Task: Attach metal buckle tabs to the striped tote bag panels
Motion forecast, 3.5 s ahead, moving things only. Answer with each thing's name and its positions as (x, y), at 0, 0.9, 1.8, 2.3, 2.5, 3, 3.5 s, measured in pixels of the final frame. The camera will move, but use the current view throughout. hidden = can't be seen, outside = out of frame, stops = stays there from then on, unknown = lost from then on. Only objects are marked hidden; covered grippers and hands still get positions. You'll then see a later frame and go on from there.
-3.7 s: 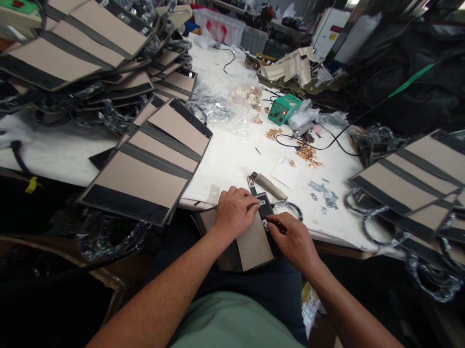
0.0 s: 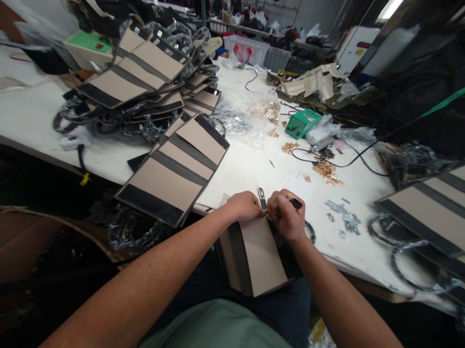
hand tool with gray wrapped handle: hidden (287, 203) (289, 200) (312, 216) (312, 224) (320, 260) (302, 304)

